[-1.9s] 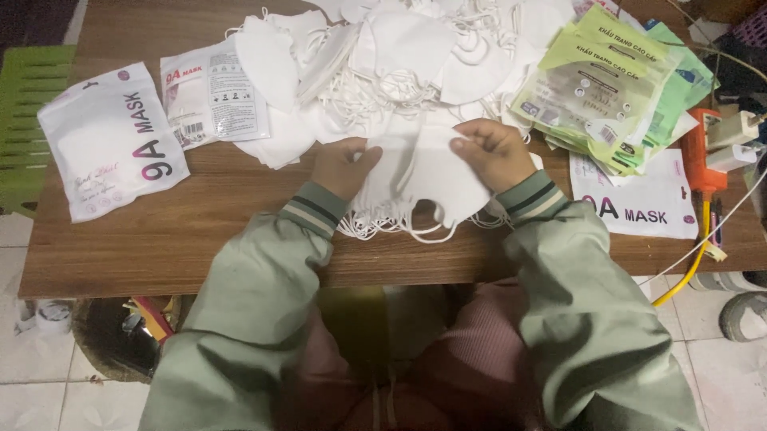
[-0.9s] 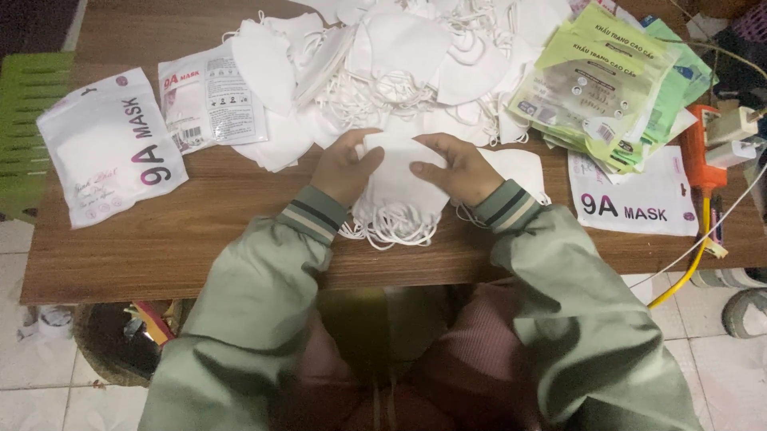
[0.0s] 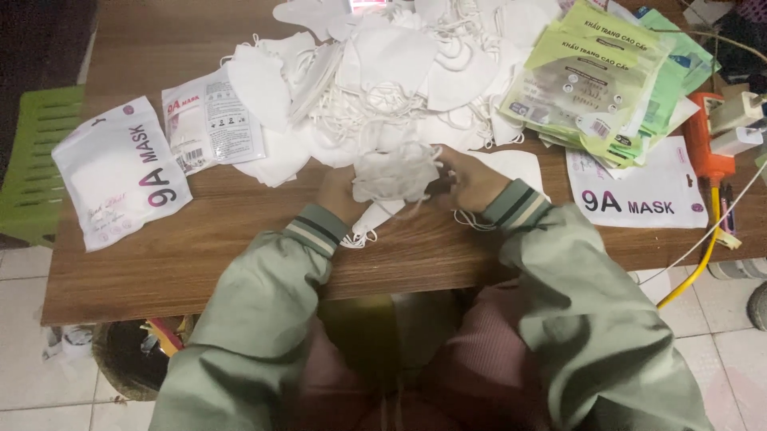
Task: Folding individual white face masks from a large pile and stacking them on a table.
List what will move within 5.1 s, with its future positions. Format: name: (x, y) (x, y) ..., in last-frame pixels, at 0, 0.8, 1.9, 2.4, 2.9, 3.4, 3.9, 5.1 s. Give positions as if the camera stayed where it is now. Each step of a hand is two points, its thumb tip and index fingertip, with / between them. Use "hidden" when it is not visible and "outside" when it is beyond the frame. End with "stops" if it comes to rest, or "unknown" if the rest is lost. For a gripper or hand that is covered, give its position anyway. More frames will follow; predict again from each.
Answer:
thick stack of white masks: (394, 175) (397, 173) (384, 183) (379, 179) stops
left hand: (380, 168)/(377, 131) (402, 184)/(388, 160) (363, 135)/(354, 155) (357, 130)/(357, 162) (353, 122)/(354, 153) (353, 123)/(355, 152) (348, 123)/(352, 152) (359, 125)/(357, 152)
right hand: (424, 203)/(405, 148) (405, 183)/(410, 160) (409, 164)/(390, 159) (403, 185)/(384, 146) (402, 170)/(404, 116) (406, 164)/(395, 157) (403, 169)/(398, 125) (399, 160)/(390, 143)

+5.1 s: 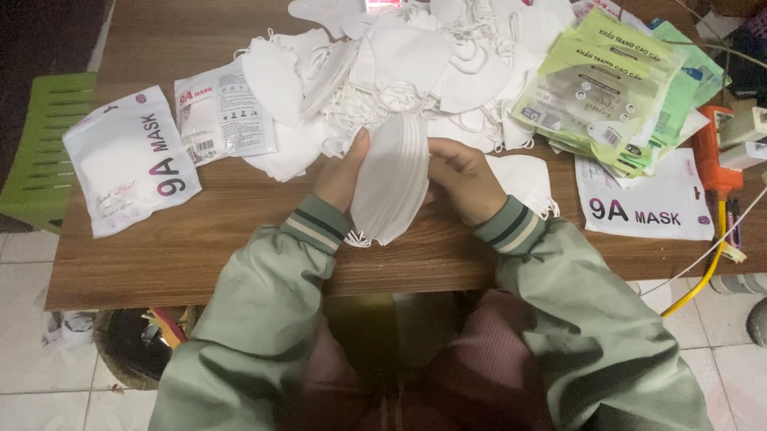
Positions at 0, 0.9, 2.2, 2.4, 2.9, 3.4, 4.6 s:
thick stack of white masks: (391, 177) (393, 180) (393, 181) (393, 181) (395, 181) (393, 182) (418, 190)
left hand: (379, 124)/(372, 151) (380, 122)/(361, 157) (376, 128)/(369, 160) (378, 127)/(370, 160) (381, 127)/(369, 162) (377, 129)/(368, 160) (440, 217)/(414, 142)
right hand: (415, 160)/(406, 143) (429, 154)/(409, 148) (418, 163)/(409, 130) (427, 156)/(413, 141) (417, 163)/(417, 111) (418, 161)/(407, 137) (427, 209)/(412, 184)

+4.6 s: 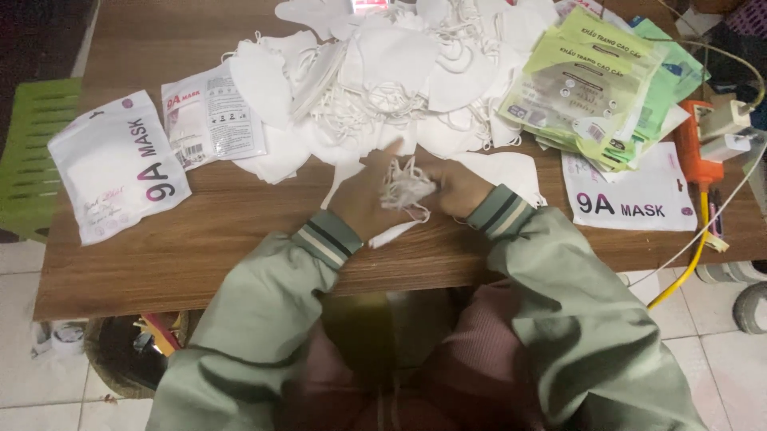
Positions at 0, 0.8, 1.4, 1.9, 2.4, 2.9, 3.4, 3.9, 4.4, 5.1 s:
thick stack of white masks: (405, 188) (417, 177) (280, 80) (282, 81) (299, 79) (431, 141) (496, 123) (497, 126) (475, 134) (435, 177)
green plastic mask pouch: (578, 90) (578, 90) (583, 78) (582, 75) (419, 157) (420, 228) (407, 191) (384, 213) (375, 211) (359, 188)
left hand: (427, 214)/(399, 141) (391, 188)/(395, 170) (286, 119)/(285, 115) (289, 119)/(288, 112) (301, 122)/(299, 116) (433, 184)/(415, 175) (429, 275)/(444, 217) (379, 256)/(383, 207) (436, 236)/(419, 192) (399, 160)/(395, 171)
right hand: (414, 207)/(400, 183) (433, 180)/(435, 169) (550, 149)/(551, 131) (555, 151)/(556, 135) (381, 240)/(373, 184) (418, 138)/(432, 107) (497, 101)/(510, 90) (496, 107)/(515, 96) (475, 119)/(490, 109) (431, 172)/(431, 154)

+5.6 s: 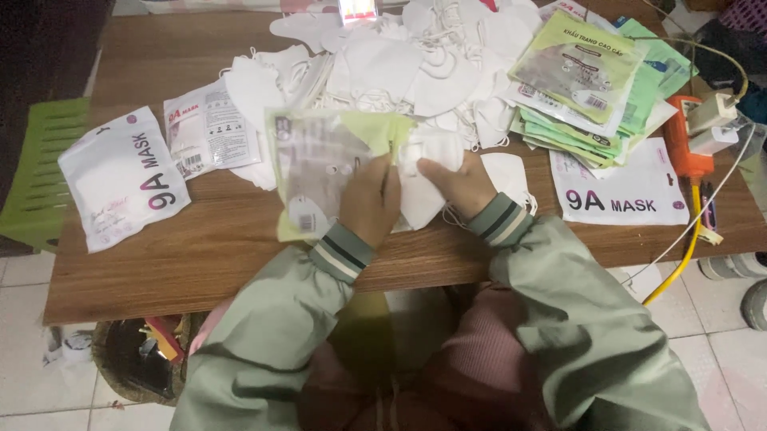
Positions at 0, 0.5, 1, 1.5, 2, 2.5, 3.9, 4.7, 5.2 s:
thick stack of white masks: (425, 174) (415, 169) (408, 174) (387, 153) (369, 177) (384, 191) (88, 160) (120, 162) (120, 162)
green plastic mask pouch: (338, 171) (338, 146) (329, 132) (349, 138) (358, 168) (375, 184) (100, 153) (121, 155) (121, 155)
small stack of white masks: (308, 216) (308, 216) (308, 216) (308, 216) (308, 216) (308, 216) (308, 216) (323, 204) (441, 187)
left hand: (395, 168)/(394, 159) (382, 159)/(386, 133) (393, 162)/(390, 125) (411, 181)/(416, 148) (420, 201)/(446, 178) (448, 232)/(453, 199) (102, 200)/(78, 169) (341, 151)/(333, 124) (340, 158)/(334, 145)
right hand: (414, 162)/(416, 158) (399, 146)/(401, 149) (389, 161)/(387, 156) (405, 156)/(393, 155) (416, 152)/(406, 151) (475, 193)/(462, 191) (446, 118)/(432, 135) (334, 209)/(344, 165) (460, 183)/(462, 161)

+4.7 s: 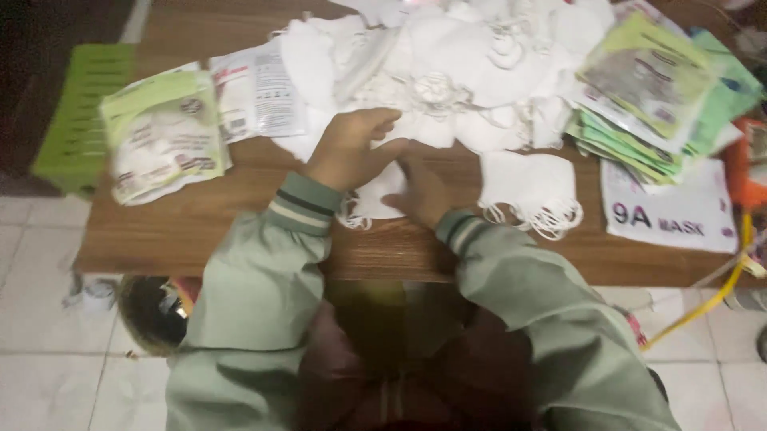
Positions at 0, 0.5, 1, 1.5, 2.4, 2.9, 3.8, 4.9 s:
small stack of white masks: (378, 195) (499, 193) (532, 157) stops
white face mask: hidden hidden hidden (513, 115) (448, 172) (381, 139) (438, 166) (432, 139)
white face mask: hidden hidden hidden hidden (455, 73) (469, 108) (450, 167) hidden
left hand: (405, 143)/(399, 114) (397, 150)/(391, 134) (414, 163)/(415, 157) (401, 138)/(406, 134) (438, 164)/(439, 156) (389, 125)/(387, 122) (437, 137)/(443, 131) (425, 130)/(426, 123)
right hand: (381, 199)/(394, 156) (512, 190)/(517, 167) (553, 170)/(553, 150) (540, 129)/(539, 123) (456, 77)/(466, 38) (482, 91)/(487, 77) (452, 147)/(454, 147) (526, 152)/(530, 143)

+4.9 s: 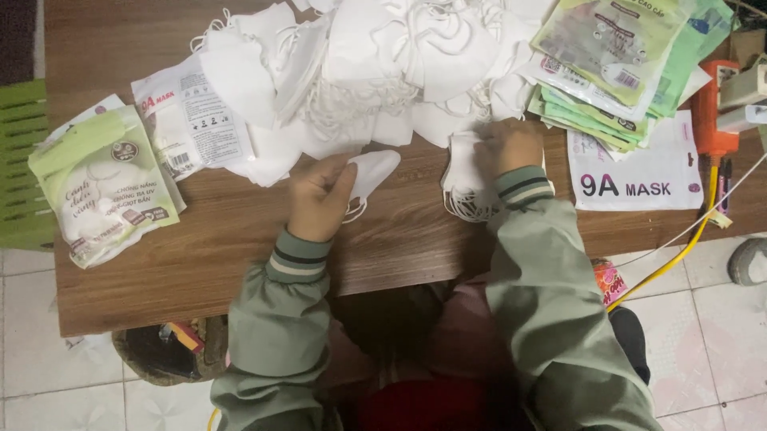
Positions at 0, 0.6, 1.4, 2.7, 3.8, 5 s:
white face mask: (369, 174) (384, 194) (380, 179) (379, 184) (391, 201) (395, 188)
white face mask: (470, 162) (400, 194) hidden hidden hidden hidden
white face mask: hidden hidden (460, 173) (428, 192) (397, 198) hidden
left hand: (359, 168)/(360, 157) (368, 171)/(376, 162) (361, 164)/(363, 150) (367, 162)/(368, 151) (386, 177)/(388, 164) (366, 172)/(378, 170)
right hand: (481, 142)/(484, 131) (402, 175)/(403, 168) (442, 142)/(445, 134) (428, 171)/(426, 156) (397, 170)/(402, 154) (488, 136)/(486, 128)

